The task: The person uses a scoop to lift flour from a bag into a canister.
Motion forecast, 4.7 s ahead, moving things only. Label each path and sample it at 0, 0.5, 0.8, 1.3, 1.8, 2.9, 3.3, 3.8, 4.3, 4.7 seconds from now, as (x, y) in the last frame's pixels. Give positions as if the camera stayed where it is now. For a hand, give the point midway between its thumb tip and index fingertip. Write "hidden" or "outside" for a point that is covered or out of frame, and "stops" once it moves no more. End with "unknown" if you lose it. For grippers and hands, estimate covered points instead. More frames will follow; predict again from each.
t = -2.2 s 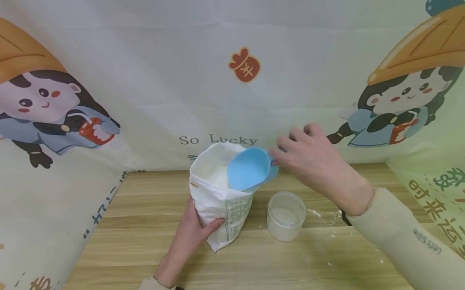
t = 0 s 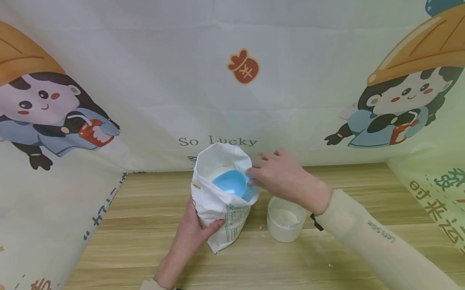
blue plastic scoop: (234, 184) (229, 184) (229, 184) (230, 179) (234, 174) (238, 171) (240, 170) (246, 168) (262, 167) (273, 168)
right hand: (244, 180) (240, 181) (240, 182) (243, 178) (248, 171) (255, 172) (257, 171) (264, 170) (278, 171) (289, 174)

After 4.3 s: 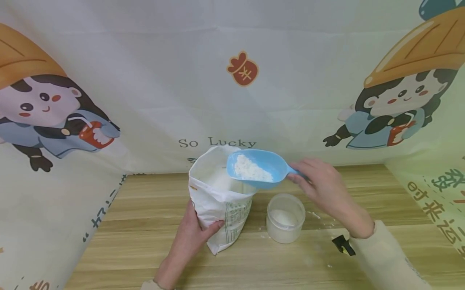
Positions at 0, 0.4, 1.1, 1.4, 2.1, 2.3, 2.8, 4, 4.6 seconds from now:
blue plastic scoop: (261, 168) (272, 169) (294, 180) (301, 186) (314, 198) (316, 201) (318, 205) (316, 202) (312, 202)
right hand: (277, 172) (288, 174) (308, 182) (314, 187) (326, 197) (328, 198) (330, 201) (323, 193) (318, 193)

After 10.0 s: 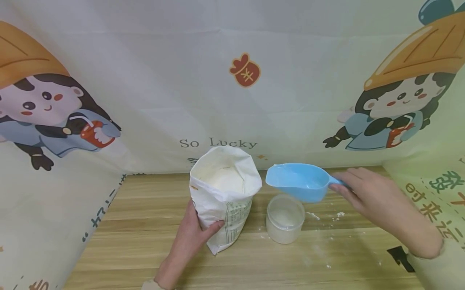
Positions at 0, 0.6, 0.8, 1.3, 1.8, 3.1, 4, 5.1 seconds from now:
blue plastic scoop: (302, 181) (283, 174) (274, 173) (259, 171) (251, 172) (241, 183) (236, 186) (229, 187)
right hand: (316, 181) (299, 177) (293, 174) (276, 166) (265, 165) (255, 170) (245, 180) (239, 184)

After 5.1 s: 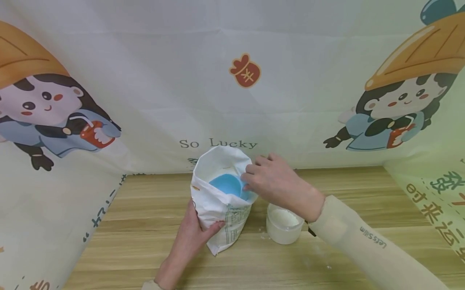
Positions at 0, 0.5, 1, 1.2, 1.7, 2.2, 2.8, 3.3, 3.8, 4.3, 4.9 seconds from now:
blue plastic scoop: (230, 188) (228, 187) (228, 184) (229, 183) (231, 179) (237, 176) (242, 173) (251, 171) (261, 171) (273, 171) (294, 177)
right hand: (239, 184) (238, 184) (242, 185) (242, 184) (245, 178) (252, 175) (259, 175) (267, 174) (278, 176) (289, 178) (307, 182)

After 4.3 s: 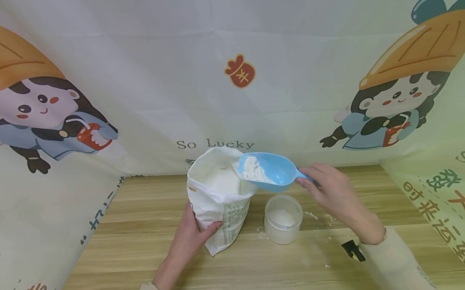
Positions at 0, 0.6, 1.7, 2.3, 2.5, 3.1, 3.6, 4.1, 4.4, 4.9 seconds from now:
blue plastic scoop: (270, 171) (290, 176) (308, 191) (312, 198) (311, 198) stops
right hand: (286, 178) (303, 181) (321, 190) (323, 194) (321, 194) (321, 194) (321, 194) (317, 193) (317, 193) (314, 190)

